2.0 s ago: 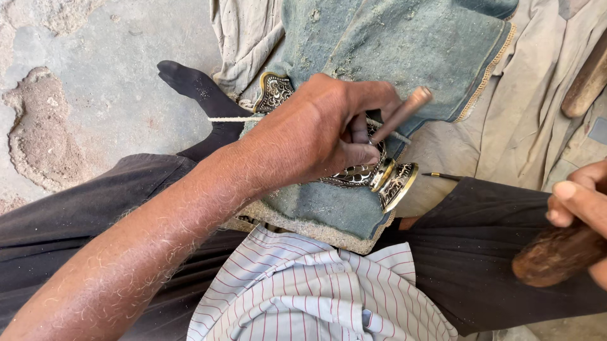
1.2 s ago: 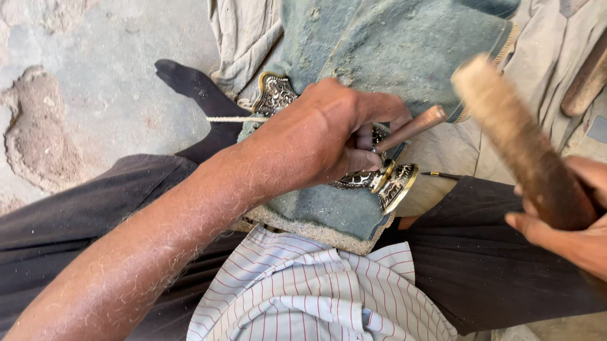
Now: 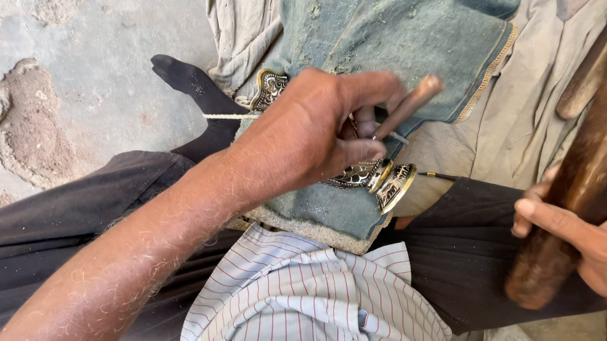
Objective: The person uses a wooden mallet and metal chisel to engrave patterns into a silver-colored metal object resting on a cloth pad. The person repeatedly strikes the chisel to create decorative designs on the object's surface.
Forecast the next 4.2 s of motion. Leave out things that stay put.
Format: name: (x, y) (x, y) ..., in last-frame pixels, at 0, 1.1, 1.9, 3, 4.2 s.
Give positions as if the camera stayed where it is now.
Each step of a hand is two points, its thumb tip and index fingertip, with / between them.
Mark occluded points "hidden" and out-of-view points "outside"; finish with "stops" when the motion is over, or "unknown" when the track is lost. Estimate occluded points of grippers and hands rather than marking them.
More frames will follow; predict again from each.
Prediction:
wooden mallet: (574, 194) (564, 228) (509, 184) (562, 228) (517, 164)
metal chisel: (406, 109) (408, 129) (420, 147) (389, 125) (406, 139)
left hand: (384, 153)/(395, 116) (384, 168)/(400, 127) (387, 176)/(405, 145) (361, 169)/(374, 136) (375, 172)/(415, 124)
right hand: (525, 206)/(539, 185) (551, 183)/(557, 187) (500, 241)/(519, 242) (581, 183)/(578, 168) (507, 229)/(536, 224)

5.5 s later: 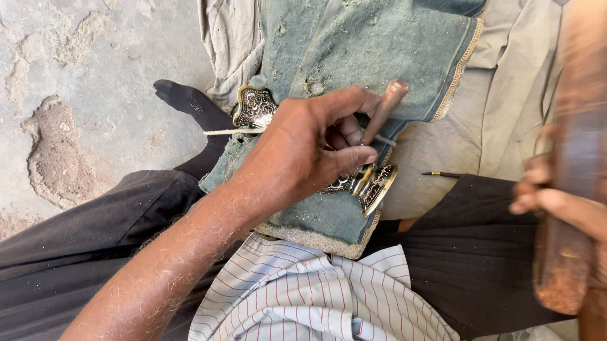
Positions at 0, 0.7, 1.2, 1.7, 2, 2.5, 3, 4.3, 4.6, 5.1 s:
wooden mallet: (579, 152) (497, 90) (484, 75) (565, 60) (507, 75) (573, 118) (543, 78) (516, 93) (512, 120) (562, 89)
metal chisel: (382, 114) (383, 115) (377, 116) (378, 118) (382, 118) (382, 120) (381, 117) (388, 120) (392, 124) (395, 129)
left hand: (369, 159)/(374, 117) (372, 157)/(375, 109) (367, 159)/(365, 123) (369, 161)/(368, 127) (370, 163)/(371, 128) (369, 166)/(364, 133) (370, 163)/(372, 120) (374, 163)/(379, 121) (376, 166)/(384, 123) (378, 169)/(384, 127)
right hand: (524, 182)/(529, 154) (537, 154)/(534, 145) (519, 149)/(513, 116) (509, 154)/(497, 126) (510, 159)/(503, 139) (520, 143)/(528, 110) (529, 148)/(531, 126) (535, 151)/(533, 145) (536, 164)/(537, 166) (544, 179)/(541, 174)

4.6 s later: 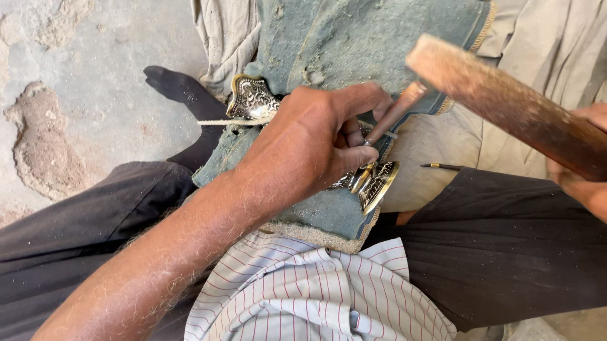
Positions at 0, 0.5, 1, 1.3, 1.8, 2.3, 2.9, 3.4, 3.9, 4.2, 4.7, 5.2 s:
wooden mallet: (512, 109) (564, 77) (596, 62) (518, 107) outside (606, 173) (600, 89) (548, 104) (526, 111) (564, 33) (587, 197) (601, 245)
metal chisel: (394, 114) (397, 119) (395, 119) (395, 116) (377, 111) (306, 224) (355, 117) (377, 122) (378, 135) (368, 127) (254, 77) (329, 91)
left hand: (377, 157)/(386, 113) (379, 160)/(387, 117) (377, 158)/(383, 121) (378, 155)/(379, 124) (361, 173)/(362, 123) (308, 262)/(319, 221) (358, 158)/(337, 145) (377, 161)/(352, 137) (372, 165)/(348, 150) (371, 156)/(341, 147) (281, 125)/(270, 110) (322, 145)/(324, 96)
right hand: (534, 153)/(534, 155) (541, 168)/(538, 163) (557, 149)/(555, 136) (559, 151)/(563, 133) (561, 154)/(582, 126) (583, 167)/outside (525, 136)/(548, 95) (602, 166)/outside (598, 158)/outside (591, 152)/outside (601, 158)/(599, 108) (547, 170)/(563, 126)

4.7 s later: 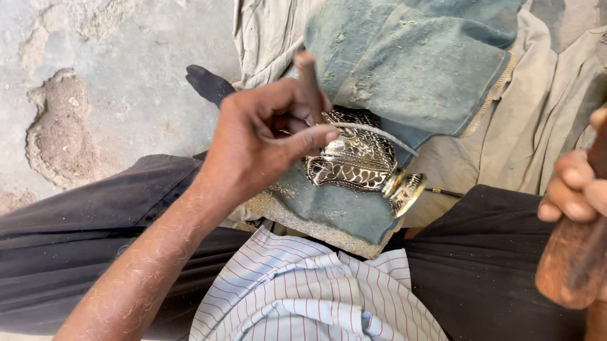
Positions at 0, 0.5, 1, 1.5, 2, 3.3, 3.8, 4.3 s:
wooden mallet: (583, 227) (595, 270) (585, 124) (569, 57) (571, 98) (485, 107) (559, 80) (510, 114)
metal chisel: (311, 90) (374, 110) (375, 111) (372, 111) (377, 112) stops
left hand: (329, 134)/(319, 121) (362, 157)/(367, 115) (364, 151)/(370, 110) (363, 153)/(367, 109) (365, 152)/(372, 108) (364, 153)/(371, 111) (363, 152)/(369, 110) (362, 156)/(368, 115)
right hand: (596, 193)/(593, 152) (548, 201)/(563, 165) (533, 161)/(548, 131) (550, 151)/(557, 126) (525, 139)/(531, 122) (520, 156)/(528, 131) (535, 154)/(546, 135) (536, 168)/(548, 166)

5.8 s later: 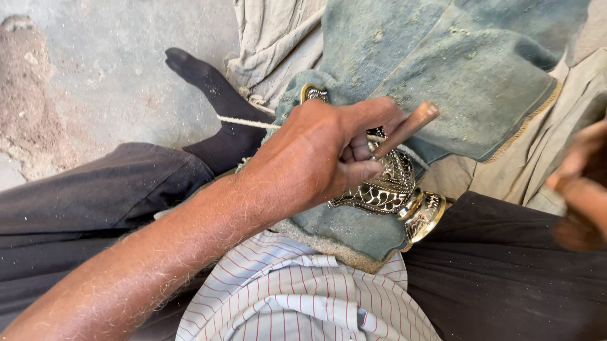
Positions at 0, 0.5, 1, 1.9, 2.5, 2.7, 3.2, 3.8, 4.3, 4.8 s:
wooden mallet: (586, 204) (574, 219) (566, 216) (529, 171) (539, 178) (525, 187) (579, 195) (571, 286) (580, 156) (551, 275)
metal chisel: (404, 132) (401, 135) (398, 138) (423, 157) (424, 158) (425, 158) (428, 156) (428, 153) stops
left hand: (381, 172)/(399, 122) (355, 136)/(343, 103) (380, 176)/(388, 153) (394, 193)/(432, 136) (392, 193)/(432, 142) (398, 195)/(433, 144) (401, 193)/(444, 144) (402, 192)/(439, 137) (394, 189)/(412, 155) (401, 184)/(435, 138)
right hand: (549, 180)/(555, 172) (561, 195)/(583, 199) (536, 248)/(542, 229) (521, 247)/(537, 246) (519, 251)/(530, 228) (518, 249)/(526, 240) (524, 248)/(539, 228) (541, 223)/(556, 229) (536, 224)/(557, 229) (543, 220)/(552, 223)

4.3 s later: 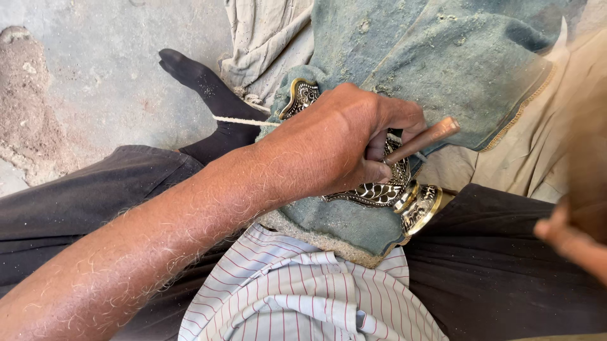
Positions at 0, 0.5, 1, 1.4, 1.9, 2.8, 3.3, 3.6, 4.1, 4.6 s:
wooden mallet: (586, 142) (559, 265) (573, 263) (541, 151) (578, 272) (569, 245) (553, 156) (591, 204) (596, 195) (572, 279)
left hand: (389, 180)/(406, 144) (396, 174)/(428, 126) (389, 180)/(419, 130) (389, 179)/(425, 131) (394, 179)/(423, 123) (394, 174)/(412, 128) (394, 179)/(418, 128) (398, 178)/(428, 124) (397, 179)/(431, 132) (395, 178)/(416, 137)
right hand: (542, 214)/(564, 218) (549, 209)/(559, 212) (534, 218)/(551, 205) (518, 234)/(539, 208) (529, 220)/(543, 208) (523, 221)/(539, 208) (522, 226)/(540, 215) (525, 233)/(543, 223) (519, 242)/(543, 229) (528, 241)/(545, 224)

